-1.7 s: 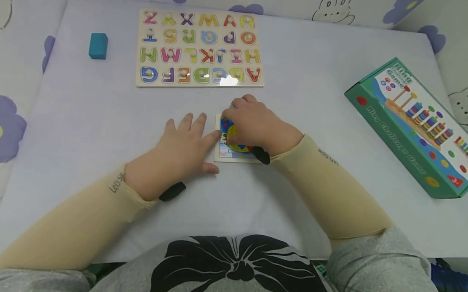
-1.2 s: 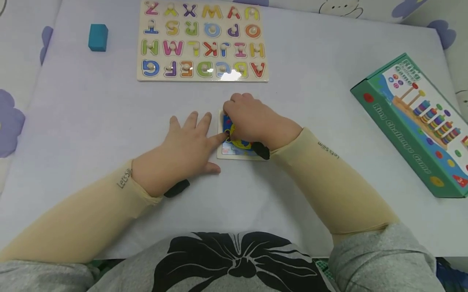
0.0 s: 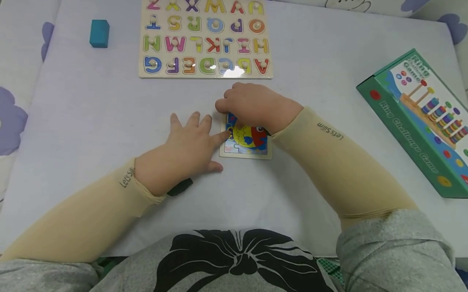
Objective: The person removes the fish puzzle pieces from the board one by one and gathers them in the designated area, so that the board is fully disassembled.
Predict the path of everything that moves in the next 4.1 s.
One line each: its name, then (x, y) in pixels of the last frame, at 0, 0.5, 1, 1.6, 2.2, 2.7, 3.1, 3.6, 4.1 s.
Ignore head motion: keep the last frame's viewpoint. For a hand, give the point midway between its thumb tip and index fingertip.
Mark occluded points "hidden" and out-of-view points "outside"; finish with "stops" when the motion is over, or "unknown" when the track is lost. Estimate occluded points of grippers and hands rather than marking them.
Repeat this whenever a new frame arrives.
blue corner puzzle piece with pink spot: (231, 120) (234, 119) (279, 117) (282, 119) hidden hidden hidden hidden (284, 120)
yellow and blue fish-back puzzle piece: (246, 120) (246, 120) (246, 120) (246, 120) (246, 120) (243, 120) (243, 120) (250, 115) (305, 119)
right hand: (234, 125) (236, 122) (278, 114) (281, 118) (253, 123) (247, 124) (248, 125) (256, 113) (303, 117)

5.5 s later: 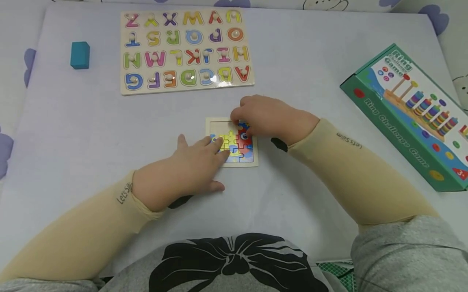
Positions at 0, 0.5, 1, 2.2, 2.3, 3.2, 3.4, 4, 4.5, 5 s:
red and blue fish-eye puzzle piece: (245, 131) (244, 130) (268, 118) hidden hidden (312, 121) stops
blue and yellow fish-tail puzzle piece: (216, 138) (216, 138) (216, 138) (216, 138) (216, 138) (214, 143) (215, 143) (266, 141) (270, 143) hidden
right hand: (244, 133) (244, 131) (267, 115) (288, 118) (271, 124) (224, 144) (224, 141) (271, 139) (275, 141) (256, 141)

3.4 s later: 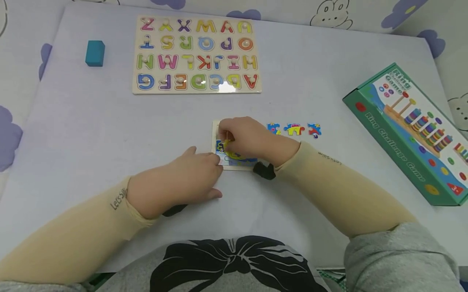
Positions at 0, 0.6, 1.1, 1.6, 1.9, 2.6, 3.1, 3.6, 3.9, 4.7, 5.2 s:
blue and yellow fish-tail puzzle piece: (223, 145) (271, 146) (274, 148) hidden hidden hidden (278, 148) stops
yellow fish-body puzzle piece: (237, 146) (237, 146) (237, 146) (237, 146) (236, 144) (237, 144) (275, 140) (297, 148) (295, 148) hidden hidden
left hand: (224, 180) (225, 183) (225, 182) (227, 181) (226, 180) (226, 180) (226, 180) (226, 181) (226, 181) (234, 177) (239, 179)
right hand: (230, 144) (275, 144) (279, 147) (260, 146) (241, 144) (240, 144) (275, 136) (296, 143) (297, 141) (256, 149) (255, 147)

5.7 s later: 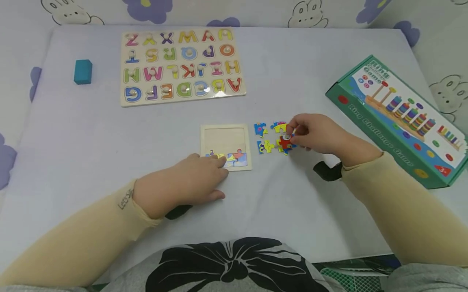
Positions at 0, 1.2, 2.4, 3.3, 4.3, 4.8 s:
red fish-mouth puzzle piece: (286, 144) (301, 143) stops
light blue corner puzzle piece with pink mark: hidden hidden (214, 156) (258, 150) (265, 165) (266, 165)
left hand: (229, 181) (229, 181) (212, 178) (216, 177) stops
right hand: (287, 139) (295, 140) (221, 159) (261, 149) (270, 160) (232, 157)

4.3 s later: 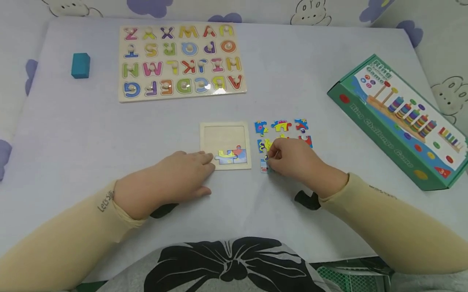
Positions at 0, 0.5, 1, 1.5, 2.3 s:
blue and yellow fish-belly puzzle piece: (225, 159) (223, 159) (224, 159) (244, 151) (287, 162)
right hand: (270, 159) (232, 155) (232, 158) (252, 149) (288, 157)

